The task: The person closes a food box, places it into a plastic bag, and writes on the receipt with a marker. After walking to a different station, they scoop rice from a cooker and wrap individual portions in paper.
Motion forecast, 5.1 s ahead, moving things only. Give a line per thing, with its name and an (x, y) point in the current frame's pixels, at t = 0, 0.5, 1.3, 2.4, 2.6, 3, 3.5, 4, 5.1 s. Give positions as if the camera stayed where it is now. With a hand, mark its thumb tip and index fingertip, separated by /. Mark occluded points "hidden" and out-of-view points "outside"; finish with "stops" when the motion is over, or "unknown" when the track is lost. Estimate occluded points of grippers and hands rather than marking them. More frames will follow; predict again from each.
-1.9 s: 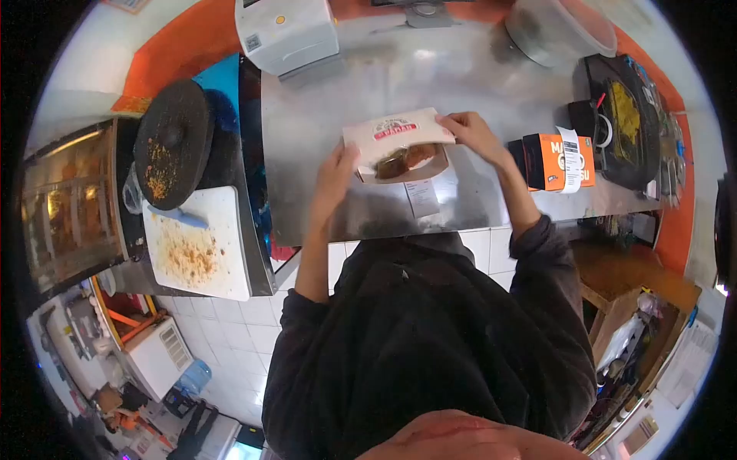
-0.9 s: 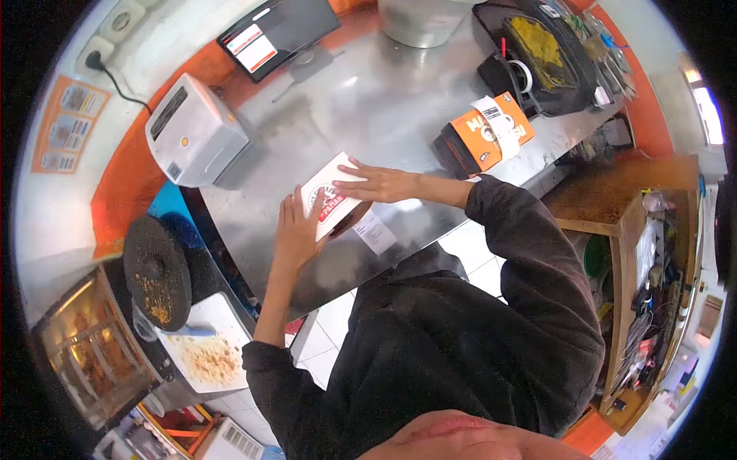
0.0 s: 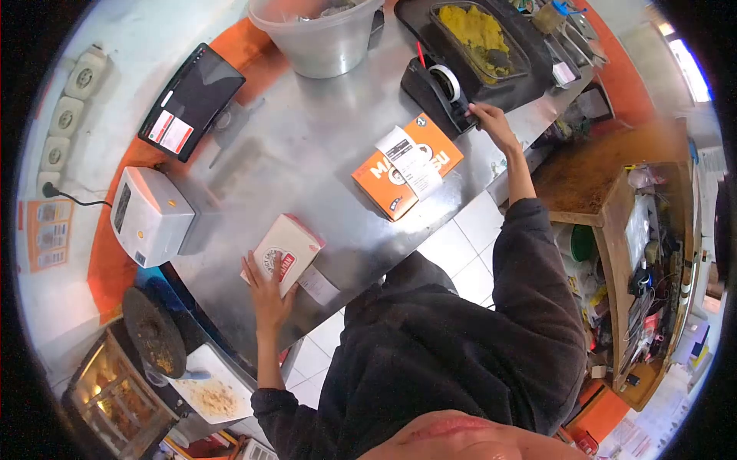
white paper receipt: (317, 285) (317, 285) (317, 285) (319, 289) (268, 271) (263, 272) (253, 273) (239, 272) hidden
stack of orange food boxes with receipt: (408, 167) (408, 167) (408, 167) (408, 167) (408, 167) (408, 167) (408, 167) (408, 167) (452, 225)
left hand: (295, 282)/(279, 254) (293, 284)/(276, 257) (292, 288)/(275, 264) (314, 288)/(310, 293) (268, 285)/(265, 289) (265, 273)/(247, 263) (267, 279)/(245, 266) (215, 298)/(201, 288) (399, 232)/(396, 222)
right hand: (472, 105)/(468, 115) (499, 148)/(497, 149) (298, 282)/(282, 278) (475, 125)/(478, 134) (496, 145)/(498, 148) (283, 250)/(281, 246) (226, 180)/(209, 167) (195, 161)/(186, 156) (521, 243)/(505, 221)

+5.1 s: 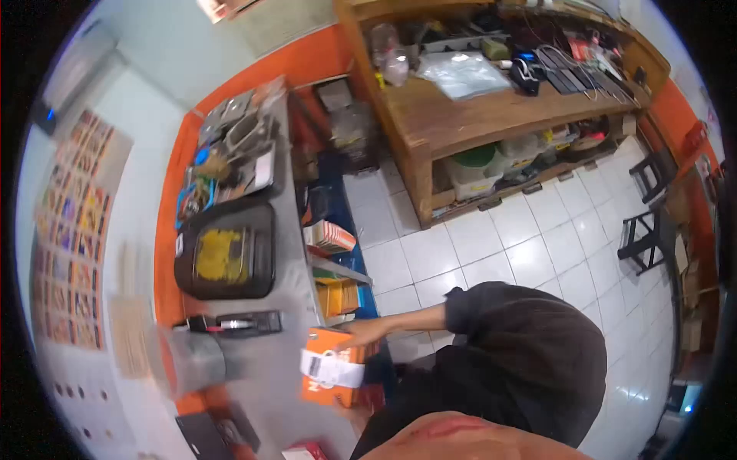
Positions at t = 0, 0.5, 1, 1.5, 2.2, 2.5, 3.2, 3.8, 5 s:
stack of orange food boxes with receipt: (334, 368) (426, 141) (429, 93) stops
clear plastic bag: (463, 75) (463, 75) (463, 75) (462, 73) (500, 56) (510, 70) (505, 106) (500, 103) (576, 61)
left hand: (338, 393)/(336, 387) (406, 158)/(409, 161) (422, 80)/(395, 89) (476, 62)/(472, 58) (486, 43)/(500, 43) (483, 50)/(486, 56) (496, 88)/(495, 93) (516, 83)/(512, 94) (578, 47)/(575, 44)
right hand: (337, 351)/(335, 337) (451, 125)/(448, 133) (464, 64)/(462, 68) (463, 67)/(463, 66) (517, 35)/(515, 42) (527, 49)/(525, 54) (533, 81)/(535, 84) (511, 85)/(517, 90) (587, 50)/(588, 47)

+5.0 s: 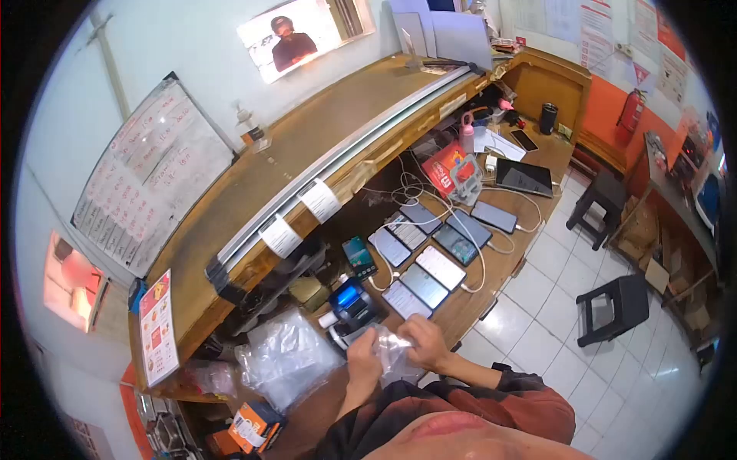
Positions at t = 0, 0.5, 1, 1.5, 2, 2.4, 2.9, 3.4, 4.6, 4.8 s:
clear plastic bag: (394, 353) (418, 303) (377, 276) (337, 319) (304, 428) (365, 441) (413, 411) (417, 394) (318, 411) (329, 405)
left hand: (384, 340)/(376, 340) (392, 314)/(390, 313) (335, 274)/(328, 285) (290, 352)/(292, 365) (251, 443)/(245, 441) (306, 453)/(299, 441) (368, 446)/(368, 439) (364, 450)/(369, 445) (277, 424)/(272, 416) (325, 430)/(301, 409)
right hand: (404, 342)/(405, 334) (456, 297)/(447, 297) (417, 251)/(428, 252) (380, 274)/(392, 269) (321, 405)/(316, 399) (406, 404)/(395, 399) (462, 369)/(456, 361) (445, 367)/(442, 380) (334, 413)/(309, 393) (342, 408)/(316, 387)

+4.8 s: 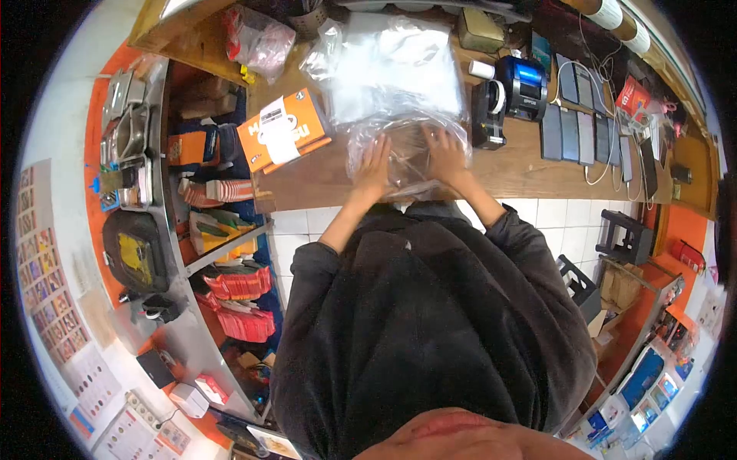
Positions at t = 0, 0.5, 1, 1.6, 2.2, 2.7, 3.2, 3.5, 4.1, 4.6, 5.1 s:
stack of orange food boxes with receipt: (283, 131) (283, 131) (283, 132) (397, 161) (409, 161) stops
clear plastic bag: (408, 154) (409, 155) (407, 163) (407, 163) (407, 163) (407, 163) (407, 163) (407, 163) (407, 163) (407, 163) (380, 155)
left hand: (396, 184)/(387, 139) (385, 182)/(388, 128) (239, 147)/(242, 139) (349, 168)/(351, 151) (393, 57)/(392, 57) (407, 42)/(393, 40) (402, 43)/(397, 42) (409, 42)/(403, 34) (396, 49)/(393, 45) (329, 131)/(332, 141) (342, 152)/(346, 153)
right hand: (428, 169)/(425, 125) (427, 187)/(415, 144) (305, 112)/(309, 114) (422, 147)/(427, 134) (403, 51)/(410, 42) (419, 42)/(422, 40) (439, 37)/(439, 34) (427, 41)/(436, 38) (443, 33)/(444, 38) (387, 85)/(383, 68) (351, 162)/(349, 159)

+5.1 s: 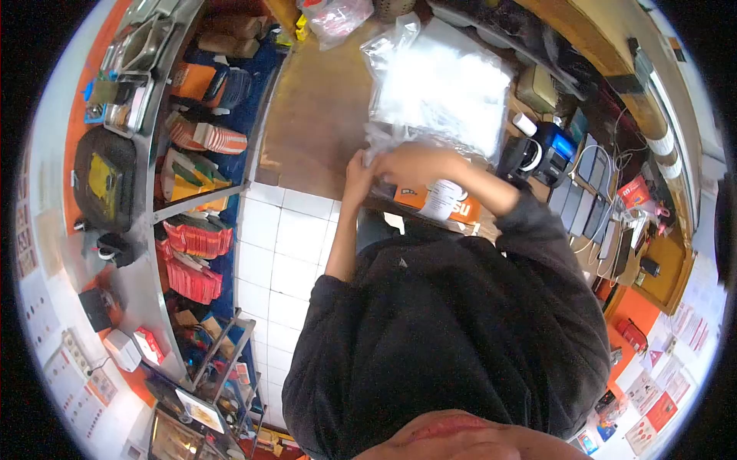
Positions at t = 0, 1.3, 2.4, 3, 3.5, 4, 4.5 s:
stack of orange food boxes with receipt: (438, 198) (438, 198) (438, 198) (446, 185) (432, 179) (452, 193) (488, 184)
clear plastic bag: (405, 167) (441, 216) (466, 195) (451, 191) (420, 197) (433, 225) (442, 218)
left hand: (379, 155)/(379, 156) (429, 227)/(425, 222) (475, 175)/(481, 186) (445, 194)/(468, 171) (435, 208)/(451, 195) (459, 228)/(485, 201) (492, 198)/(520, 173)
right hand: (397, 175)/(392, 169) (521, 251)/(523, 246) (558, 238)/(552, 225) (491, 248)/(505, 223) (457, 222)/(464, 192) (448, 219)/(447, 202) (486, 205)/(483, 199)

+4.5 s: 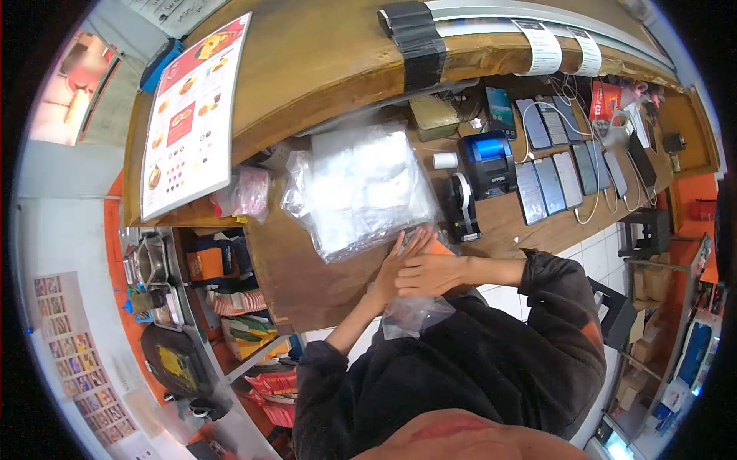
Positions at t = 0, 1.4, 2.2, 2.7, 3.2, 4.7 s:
stack of orange food boxes with receipt: (421, 259) (366, 282) (366, 282) (366, 282) (355, 284) (360, 279)
clear plastic bag: (417, 299) (356, 269) (363, 263) (361, 265) (379, 278) (351, 273)
left hand: (423, 275)/(431, 238) (364, 255)/(374, 250) (379, 246)/(382, 250) (364, 246)/(376, 248) (374, 282)/(369, 272) (355, 266)/(352, 261)
right hand: (413, 289)/(408, 286) (382, 229)/(378, 223) (408, 180)/(409, 175) (403, 279)/(405, 278) (360, 282)/(348, 280) (366, 289)/(370, 295)

